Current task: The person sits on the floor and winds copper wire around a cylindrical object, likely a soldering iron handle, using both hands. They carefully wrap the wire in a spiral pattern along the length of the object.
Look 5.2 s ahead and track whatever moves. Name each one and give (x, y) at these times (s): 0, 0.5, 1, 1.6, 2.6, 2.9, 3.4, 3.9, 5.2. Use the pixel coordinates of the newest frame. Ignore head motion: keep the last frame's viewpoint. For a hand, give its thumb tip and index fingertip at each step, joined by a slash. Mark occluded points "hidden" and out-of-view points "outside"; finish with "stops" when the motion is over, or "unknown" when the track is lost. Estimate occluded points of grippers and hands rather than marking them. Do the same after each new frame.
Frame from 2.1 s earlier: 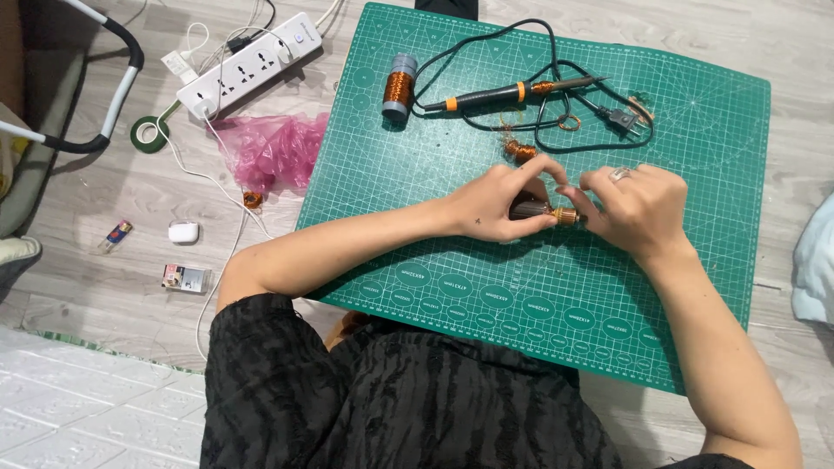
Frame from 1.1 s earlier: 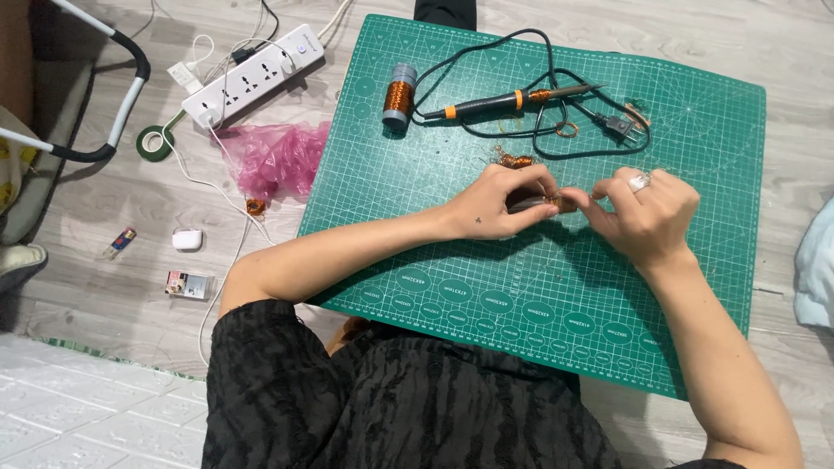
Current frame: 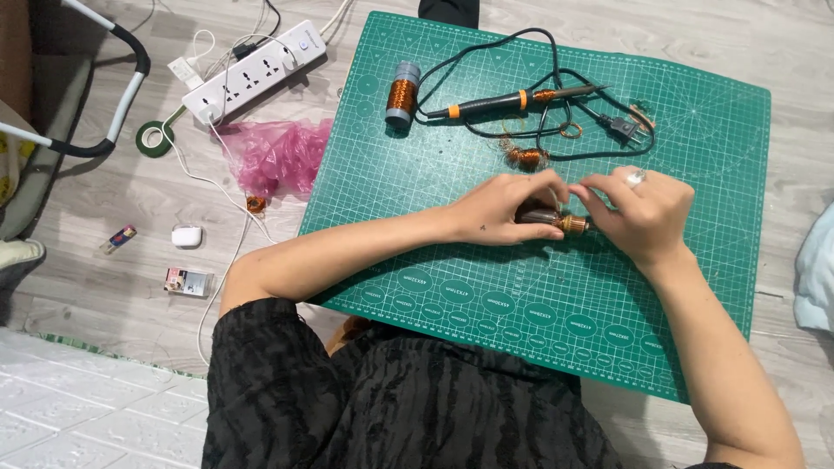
dark brown cylindrical handle with copper-colored tip: (543, 219) (536, 203) (522, 165) (536, 202) (540, 216) (539, 217) (533, 181) (529, 175) (540, 213)
small tangled copper wire bundle: (526, 156) (533, 160) (531, 159) (528, 157) (534, 159) (534, 159) hidden hidden (562, 164)
left hand: (559, 237)/(561, 202) (560, 221)/(561, 203) (538, 160)/(541, 154) (560, 216)/(555, 198) (546, 234)/(570, 190) (544, 237)/(566, 207) (547, 195)/(553, 170) (553, 184)/(555, 154) (549, 230)/(568, 189)
right hand: (578, 177)/(589, 184) (581, 178)/(599, 194) (591, 180)/(562, 183) (580, 181)/(570, 183) (584, 179)/(594, 184) (587, 181)/(596, 183) (584, 181)/(591, 191) (570, 194)/(564, 196) (577, 178)/(606, 191)

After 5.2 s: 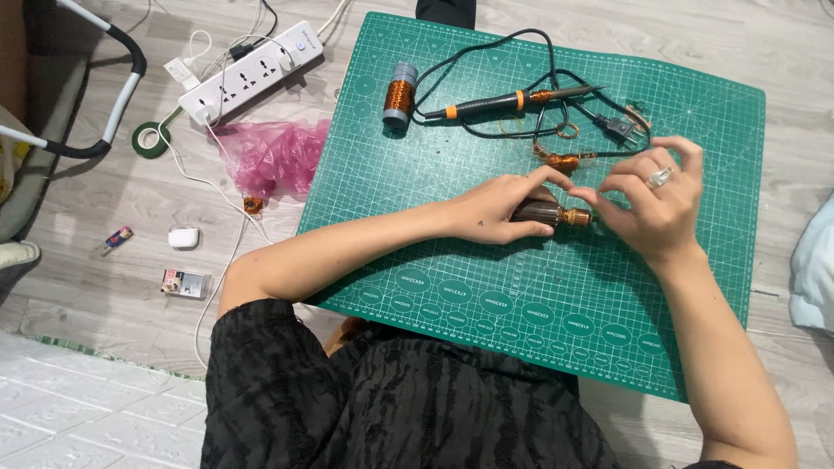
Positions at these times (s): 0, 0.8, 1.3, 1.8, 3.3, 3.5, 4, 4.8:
dark brown cylindrical handle with copper-colored tip: (540, 212) (524, 165) (538, 203) (542, 220) (542, 219) (541, 218) (536, 215) (521, 166)
small tangled copper wire bundle: (562, 163) (566, 167) (565, 162) (574, 162) (576, 163) (577, 162) (576, 185) (575, 182)
left hand: (549, 230)/(568, 188) (544, 170)/(547, 144) (550, 220)/(562, 199) (545, 237)/(561, 215) (544, 237)/(559, 214) (545, 237)/(559, 214) (547, 232)/(567, 203) (539, 175)/(538, 154)
right hand: (577, 177)/(606, 190) (580, 183)/(561, 185) (579, 183)/(577, 172) (569, 180)/(585, 188) (571, 178)/(590, 187) (571, 178)/(591, 187) (569, 183)/(585, 197) (585, 186)/(575, 169)

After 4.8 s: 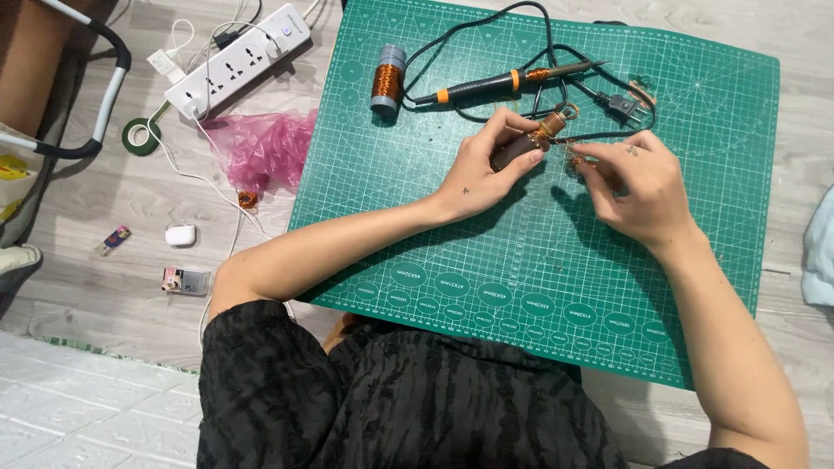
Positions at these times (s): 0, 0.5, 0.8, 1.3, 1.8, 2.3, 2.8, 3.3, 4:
dark brown cylindrical handle with copper-colored tip: (519, 149) (538, 192) (537, 196) (536, 192) (523, 157) (516, 143) (507, 135) (508, 135) (500, 131)
small tangled copper wire bundle: (577, 163) (582, 151) (585, 152) (602, 153) (596, 180) (589, 208) (604, 220) (620, 175) (597, 192)
left hand: (538, 157)/(536, 135) (549, 210)/(564, 189) (550, 214)/(567, 194) (552, 206)/(565, 183) (542, 166)/(552, 147) (535, 151)/(538, 130) (524, 140)/(521, 115) (530, 142)/(531, 109) (511, 115)/(517, 107)
right hand: (588, 166)/(576, 149) (585, 161)/(590, 159) (578, 162)/(597, 163) (577, 160)/(613, 170) (581, 180)/(604, 190) (594, 188)/(609, 184) (586, 182)/(583, 187) (587, 166)/(582, 167) (617, 142)/(612, 130)

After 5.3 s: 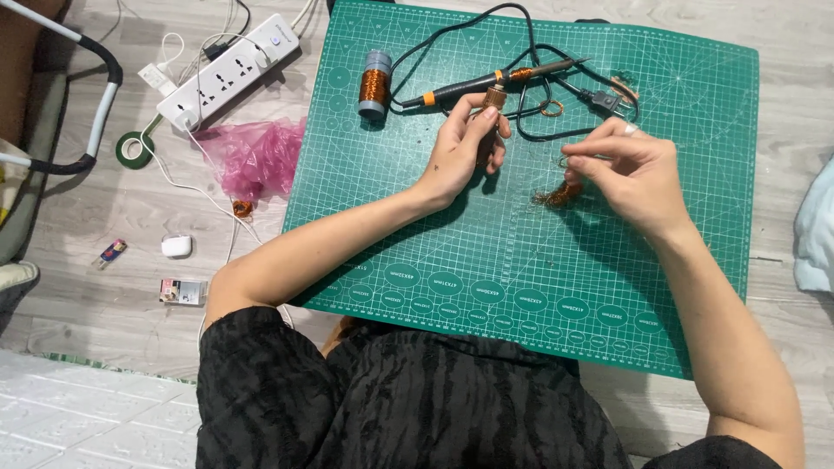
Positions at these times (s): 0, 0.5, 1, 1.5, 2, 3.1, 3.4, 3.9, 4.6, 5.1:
dark brown cylindrical handle with copper-colored tip: (487, 134) (489, 132) (487, 132) (502, 160) (481, 136) (492, 159) (493, 162) (494, 165) (475, 138) (480, 145)
small tangled copper wire bundle: (563, 194) (557, 201) (552, 204) (559, 184) (559, 182) (558, 182) (556, 182) (555, 182) (541, 183) (541, 183)
left hand: (491, 112)/(503, 104) (495, 116)/(508, 105) (496, 122)/(505, 105) (524, 162)/(539, 140) (499, 134)/(508, 111) (511, 166)/(518, 140) (513, 170)/(518, 144) (516, 173)/(520, 147) (488, 135)/(493, 106) (493, 145)/(499, 115)
right hand: (570, 163)/(569, 152) (557, 183)/(545, 180) (551, 188)/(537, 183) (571, 159)/(566, 147) (574, 151)/(576, 131) (574, 152)/(571, 143) (577, 156)/(576, 148) (572, 162)/(571, 155) (568, 169)/(555, 170) (558, 179)/(545, 177)

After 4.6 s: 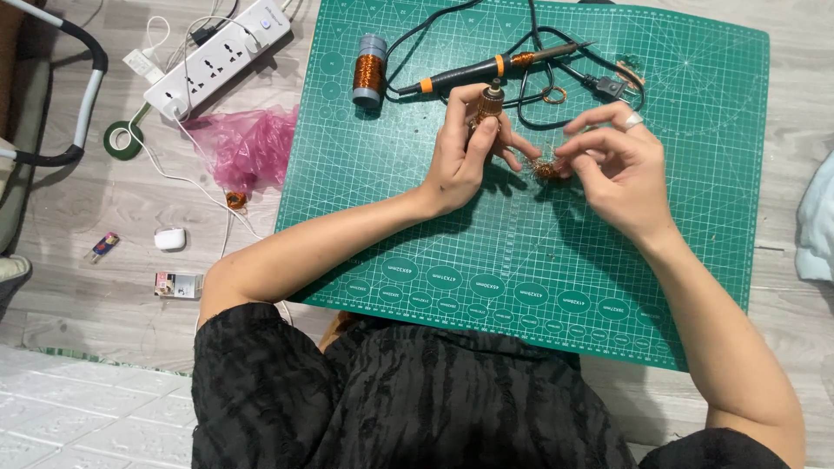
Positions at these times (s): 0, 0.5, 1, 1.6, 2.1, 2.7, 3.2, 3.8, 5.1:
dark brown cylindrical handle with copper-colored tip: (480, 124) (484, 131) (480, 124) (482, 117) (477, 114) (470, 117) (471, 119) (481, 127) (497, 136)
small tangled copper wire bundle: (549, 171) (548, 170) (533, 165) (525, 169) (533, 174) (544, 167) (548, 163) stops
left hand: (494, 120)/(499, 89) (499, 131)/(505, 99) (496, 122)/(499, 89) (489, 101)/(490, 84) (480, 96)/(482, 79) (472, 93)/(472, 78) (472, 93)/(475, 77) (480, 97)/(494, 83) (499, 116)/(520, 94)
right hand: (577, 156)/(564, 157) (566, 167)/(552, 165) (552, 181)/(535, 179) (547, 186)/(542, 190) (554, 168)/(559, 182) (570, 159)/(568, 171) (569, 158)/(566, 163) (567, 151)/(564, 150) (571, 144)/(561, 143)

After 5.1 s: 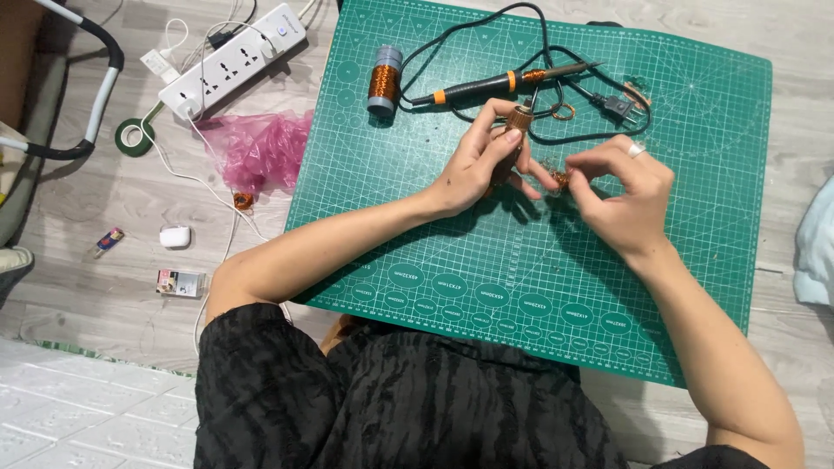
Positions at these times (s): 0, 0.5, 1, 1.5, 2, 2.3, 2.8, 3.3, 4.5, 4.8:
dark brown cylindrical handle with copper-colored tip: (507, 151) (506, 141) (507, 142) (506, 141) (507, 142) (508, 143) (505, 141) (505, 140) (498, 133) (498, 136)
small tangled copper wire bundle: (560, 180) (551, 178) (549, 177) (549, 175) (550, 177) (551, 177) (562, 180) (567, 183) (576, 169) (575, 172)
left hand: (511, 132)/(531, 113) (510, 124)/(526, 108) (513, 125)/(525, 109) (514, 123)/(526, 108) (516, 125)/(526, 110) (516, 125)/(526, 110) (513, 123)/(523, 107) (513, 121)/(523, 105) (501, 105)/(507, 90) (500, 105)/(507, 91)
right hand: (578, 162)/(569, 161) (572, 164)/(560, 164) (570, 166)/(559, 166) (569, 165)/(557, 165) (570, 165)/(558, 165) (570, 164)/(558, 164) (586, 157)/(571, 160) (593, 158)/(574, 160) (597, 153)/(579, 160) (600, 155)/(579, 160)

